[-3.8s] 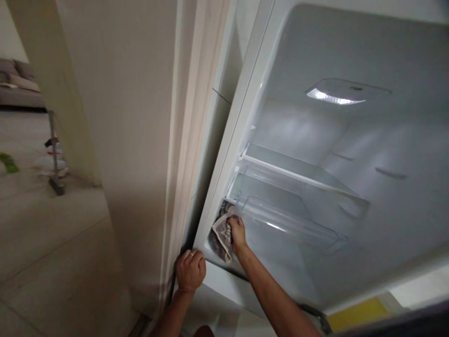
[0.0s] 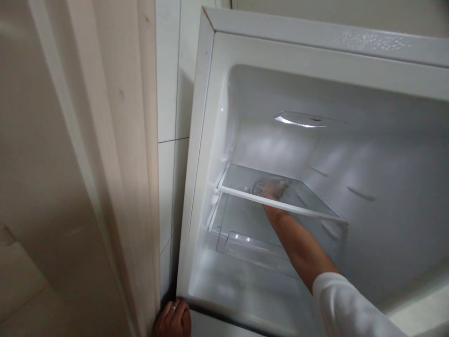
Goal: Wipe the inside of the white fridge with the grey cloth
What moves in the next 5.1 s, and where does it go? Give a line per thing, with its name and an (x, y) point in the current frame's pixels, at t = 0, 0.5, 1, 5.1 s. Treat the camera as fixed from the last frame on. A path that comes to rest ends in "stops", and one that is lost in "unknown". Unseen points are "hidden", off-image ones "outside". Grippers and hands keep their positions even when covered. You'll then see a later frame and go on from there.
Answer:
grey patterned cloth: hidden hidden (233, 192) (226, 202)

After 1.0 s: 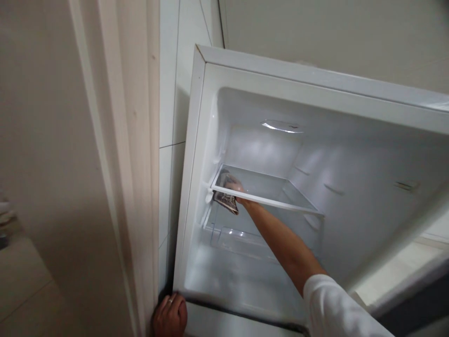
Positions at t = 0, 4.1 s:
grey patterned cloth: (226, 192) (220, 202)

